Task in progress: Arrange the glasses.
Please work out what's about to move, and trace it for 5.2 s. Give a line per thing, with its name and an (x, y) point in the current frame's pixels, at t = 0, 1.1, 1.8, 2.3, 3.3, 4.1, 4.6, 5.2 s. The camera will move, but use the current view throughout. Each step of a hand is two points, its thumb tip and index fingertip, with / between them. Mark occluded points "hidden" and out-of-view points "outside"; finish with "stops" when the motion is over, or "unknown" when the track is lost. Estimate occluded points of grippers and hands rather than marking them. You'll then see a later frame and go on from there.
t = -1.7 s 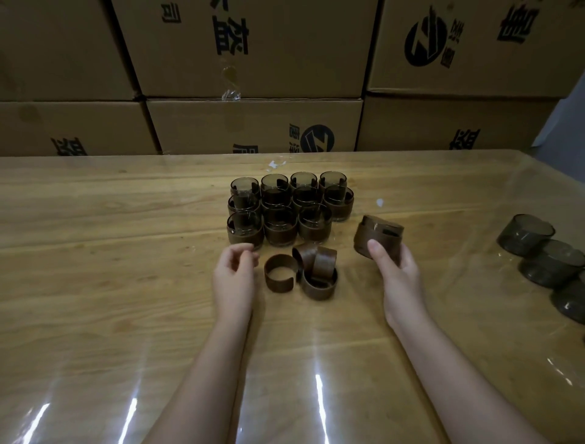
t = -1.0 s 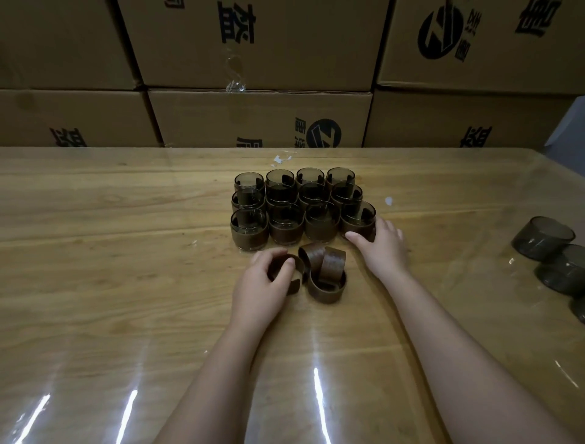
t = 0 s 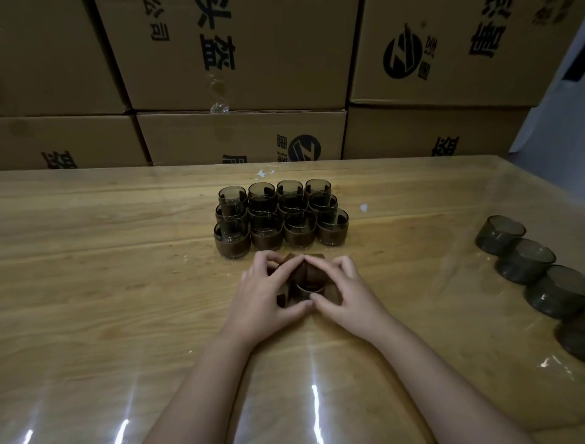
smoky glass cup: (499, 235) (505, 230) (271, 229) (307, 210) (308, 222) (295, 233) (315, 217) (343, 216)
left hand: (312, 303)/(301, 253) (296, 284)/(292, 253) (280, 251)/(257, 218) (285, 184)/(323, 214) (325, 215)/(316, 200) (301, 194)/(325, 206) (317, 197)/(318, 193) (341, 226)/(338, 189)
right hand: (310, 295)/(303, 254) (467, 234)/(480, 240) (295, 218)/(277, 226) (303, 198)/(299, 159) (310, 201)/(290, 202) (288, 225)/(279, 203) (328, 201)/(304, 195) (344, 199)/(322, 200)

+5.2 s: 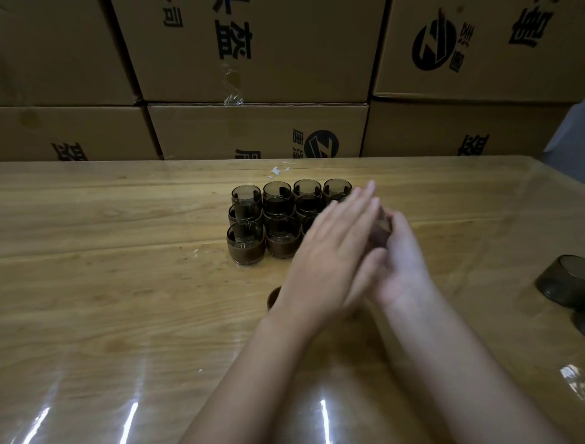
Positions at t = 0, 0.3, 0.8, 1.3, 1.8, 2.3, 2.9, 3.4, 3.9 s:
smoky glass cup: (378, 231) (333, 237) (339, 233) (343, 227) (323, 228) (336, 240) (343, 245) (266, 211) (280, 215)
brown tape loop: (274, 298) (274, 298) (274, 298) (274, 298) (274, 298) (274, 298) (274, 298) (284, 309) (306, 281)
left hand: (375, 242)/(371, 197) (342, 203)/(337, 173) (331, 196)/(364, 214) (350, 211)/(346, 187) (318, 201)/(332, 202) (317, 210)/(337, 212) (365, 265)/(346, 210) (283, 204)/(245, 172) (263, 195)/(274, 205)
right hand: (373, 207)/(350, 208) (349, 203)/(316, 209) (356, 210)/(342, 195) (366, 203)/(338, 192) (328, 212)/(322, 186) (327, 224)/(317, 210) (375, 198)/(357, 198) (269, 309)/(274, 301) (316, 280)/(312, 286)

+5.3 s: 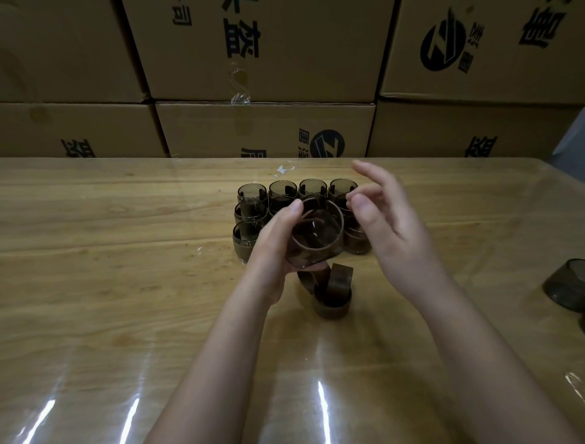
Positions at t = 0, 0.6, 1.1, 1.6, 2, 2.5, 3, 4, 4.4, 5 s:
smoky glass cup: (314, 233) (319, 226) (319, 228) (312, 230) (309, 219) (322, 219) (329, 242) (334, 240) (333, 246) (338, 232)
brown tape loop: (316, 240) (323, 237) (328, 234) (322, 234) (309, 241) (322, 238) (329, 248) (335, 240) (334, 247) (341, 232)
left hand: (304, 203)/(323, 210) (304, 211)/(311, 201) (312, 208)/(315, 196) (319, 215)/(313, 193) (290, 194)/(307, 189) (293, 200)/(313, 199) (329, 213)/(340, 216) (307, 198)/(342, 226) (304, 204)/(327, 234) (342, 225)/(340, 204)
right hand: (354, 198)/(344, 163) (345, 203)/(318, 223) (356, 206)/(352, 242) (349, 212)/(334, 228) (338, 200)/(309, 209) (347, 204)/(321, 203) (330, 225)/(304, 196) (361, 202)/(343, 224) (364, 202)/(346, 233) (371, 192)/(346, 203)

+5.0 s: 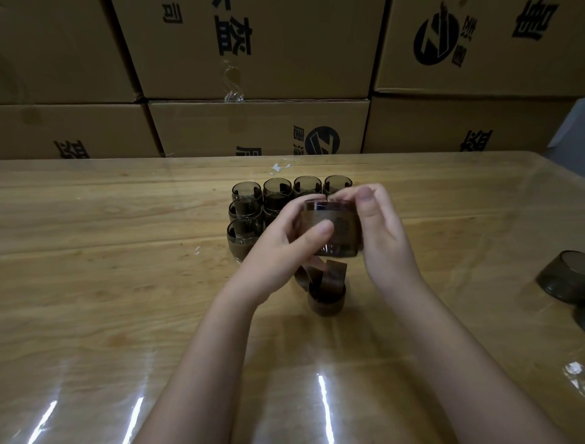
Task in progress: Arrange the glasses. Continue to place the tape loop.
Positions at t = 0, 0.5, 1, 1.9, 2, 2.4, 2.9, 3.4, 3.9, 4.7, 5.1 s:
smoky glass cup: (329, 228) (315, 213) (314, 215) (249, 256) (250, 268) (248, 265) stops
smoky glass cup: (562, 276) (562, 276) (562, 276) (562, 276) (562, 276) (562, 276) (562, 276) (562, 276) (562, 276) (562, 276) (530, 251)
brown tape loop: (331, 228) (316, 208) (315, 211) (249, 264) (250, 276) (248, 274) (250, 274) (244, 276) stops
left hand: (332, 221)/(331, 200) (304, 203)/(310, 200) (304, 208)/(308, 199) (265, 270)/(243, 234) (261, 283)/(247, 247) (255, 286)/(240, 244) (243, 261)/(234, 239) (312, 283)/(315, 272) (327, 294)/(307, 248) (332, 305)/(320, 261) (328, 295)/(315, 258)
right hand: (361, 188)/(337, 199) (305, 230)/(331, 173) (310, 230)/(333, 183) (367, 244)/(353, 249) (367, 245)/(352, 249) (366, 246)/(353, 249) (364, 248)/(351, 253) (355, 258)/(346, 265) (327, 285)/(329, 260) (500, 246)/(533, 244) (517, 252)/(516, 268)

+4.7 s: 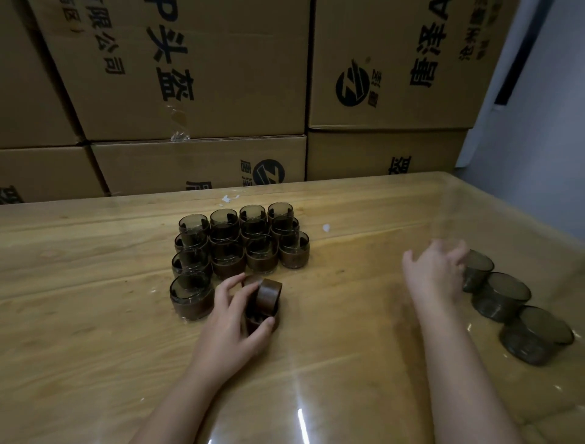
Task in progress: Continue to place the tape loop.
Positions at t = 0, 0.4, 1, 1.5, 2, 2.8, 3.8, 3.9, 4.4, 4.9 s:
smoky glass cup: (474, 270) (440, 253) (246, 278) (234, 280) (262, 290) (260, 287) (267, 286) (267, 288) (262, 289) (265, 275)
left hand: (273, 321)/(260, 281) (269, 312)/(256, 279) (233, 291)/(222, 260) (239, 295)/(208, 264) (268, 309)/(249, 274) (264, 306)/(251, 279) (270, 308)/(255, 279) (271, 309)/(254, 279) (263, 306)/(226, 257) (243, 292)/(244, 262)
right hand: (409, 251)/(435, 247) (423, 255)/(426, 269) (266, 289)/(242, 301) (253, 298)/(253, 266) (264, 288)/(262, 256) (268, 285)/(262, 255) (273, 283)/(263, 257) (270, 285)/(261, 258) (252, 303)/(263, 266) (252, 301)/(271, 261)

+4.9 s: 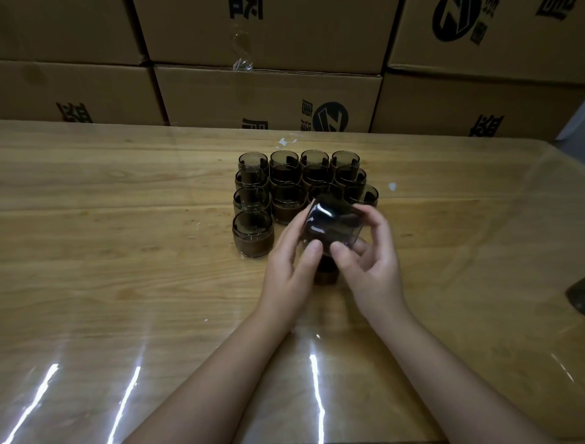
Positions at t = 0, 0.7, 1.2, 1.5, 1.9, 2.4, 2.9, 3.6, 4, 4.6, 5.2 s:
smoky glass cup: (332, 224) (341, 247) (325, 250) (321, 251) (328, 265) (329, 253) (327, 260) (288, 236) (318, 264) (318, 250) (318, 250)
brown tape loop: hidden hidden hidden hidden hidden hidden hidden (331, 248) (340, 248) (367, 219) (331, 249)
left hand: (319, 237)/(316, 206) (340, 243)/(339, 203) (322, 228)/(332, 217) (307, 218)/(325, 216) (315, 231)/(341, 234) (336, 242)/(330, 226) (338, 245)/(340, 243) (297, 224)/(281, 217) (324, 247)/(316, 248) (327, 247)/(321, 221) (314, 231)/(320, 223)
right hand: (325, 247)/(350, 208) (366, 231)/(338, 228) (329, 247)/(334, 214) (312, 262)/(323, 221) (317, 266)/(316, 243) (338, 238)/(318, 218) (339, 227)/(298, 249) (362, 217)/(334, 237) (331, 258)/(328, 222) (370, 226)/(382, 215) (326, 272)/(337, 259)

